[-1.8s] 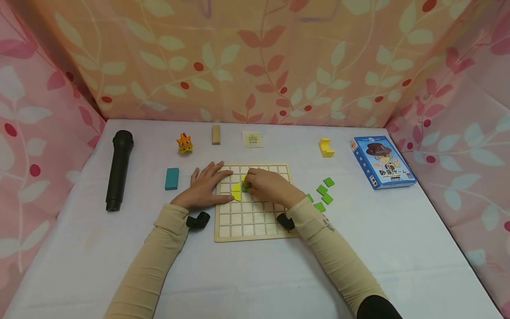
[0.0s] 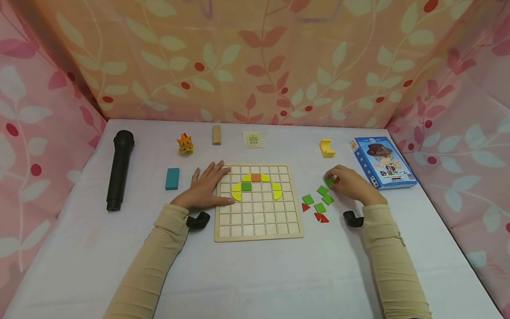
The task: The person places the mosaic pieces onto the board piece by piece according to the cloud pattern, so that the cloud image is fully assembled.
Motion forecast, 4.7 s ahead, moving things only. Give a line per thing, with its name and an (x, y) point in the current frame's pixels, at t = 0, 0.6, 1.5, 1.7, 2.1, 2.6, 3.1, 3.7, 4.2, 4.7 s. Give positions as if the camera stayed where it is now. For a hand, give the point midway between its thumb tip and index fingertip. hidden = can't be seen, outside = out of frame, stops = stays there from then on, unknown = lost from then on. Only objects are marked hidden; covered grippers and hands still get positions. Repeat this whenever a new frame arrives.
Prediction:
green square tile: (329, 182) (328, 178) (265, 187) (260, 187) stops
green square tile: (322, 191) (322, 191) (322, 191) (322, 191) (322, 191) (322, 191) (322, 190) (322, 189) (320, 186) (294, 184)
right hand: (328, 183) (329, 181) (267, 190) (261, 191) (257, 190) (255, 190) (273, 183) (320, 190) (320, 189) (294, 187)

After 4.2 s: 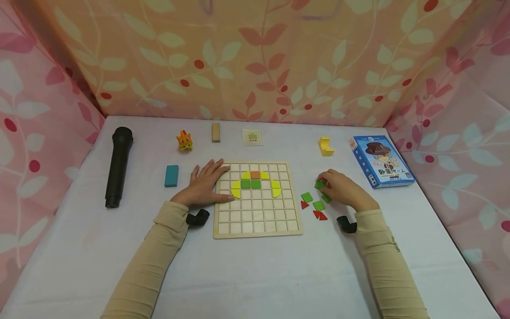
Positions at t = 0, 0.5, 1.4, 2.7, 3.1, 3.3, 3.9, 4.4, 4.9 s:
green square tile: (320, 184) (294, 182) (265, 184) stops
green square tile: (326, 198) (326, 198) (326, 198) (327, 197) (324, 193) (314, 186) (272, 186) (252, 193) (246, 194)
right hand: (319, 187) (293, 185) (266, 188) (327, 200) (324, 194) (315, 189) (272, 189) (252, 196) (246, 198)

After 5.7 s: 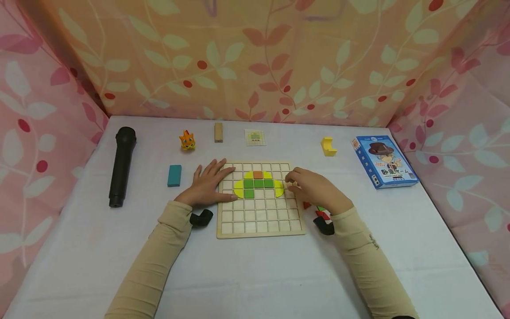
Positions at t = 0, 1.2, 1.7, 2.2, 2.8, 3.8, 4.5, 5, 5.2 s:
green square tile: hidden (307, 193) (297, 189) (273, 192) (259, 194) stops
right hand: (286, 188) (306, 195) (297, 192) (275, 196) (259, 198) (258, 197) (313, 194) (320, 205) (320, 203)

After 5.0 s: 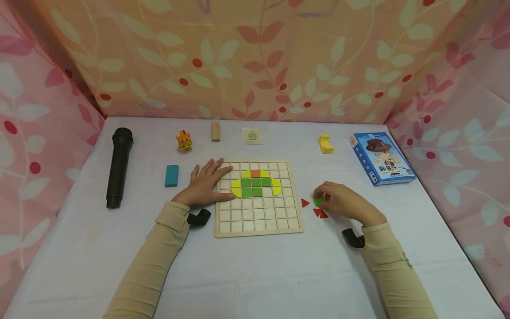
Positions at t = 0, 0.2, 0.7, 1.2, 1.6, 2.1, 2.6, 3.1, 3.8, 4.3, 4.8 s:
green square tile: (319, 201) (318, 199) (305, 192) (276, 192) (269, 192) stops
red triangle tile: (304, 203) (304, 203) (304, 203) hidden hidden hidden hidden (304, 202) (295, 194) (263, 193) (248, 203)
right hand: (317, 203) (317, 201) (305, 196) (276, 197) (269, 196) (267, 196) (283, 191) (302, 204) (294, 196) (264, 194) (245, 202)

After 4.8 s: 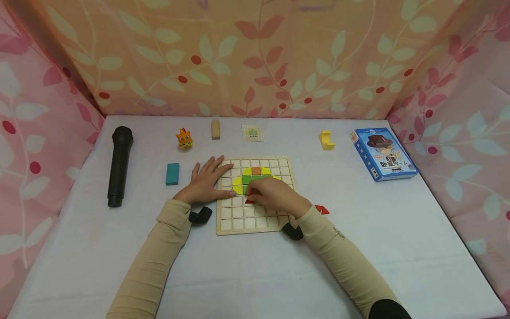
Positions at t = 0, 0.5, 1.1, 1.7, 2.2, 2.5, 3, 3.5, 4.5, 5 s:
red triangle tile: (319, 208) (319, 208) (319, 208) (319, 208) (318, 204) (314, 198) (277, 189) (259, 198) stops
right hand: (246, 200) (245, 200) (246, 200) (310, 200) (317, 207) (313, 201) (276, 190) (257, 197) (261, 195) (319, 209)

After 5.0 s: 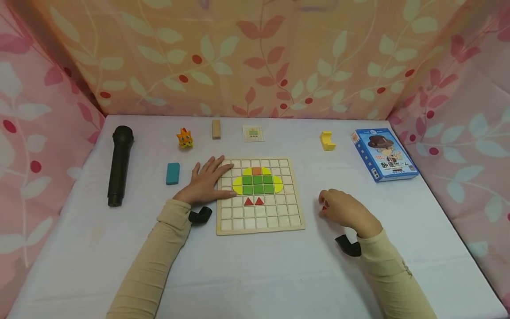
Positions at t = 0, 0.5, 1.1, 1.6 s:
red triangle tile: (324, 207) (324, 209) (322, 205) (287, 195)
right hand: (320, 209) (322, 212) (320, 207) (288, 195)

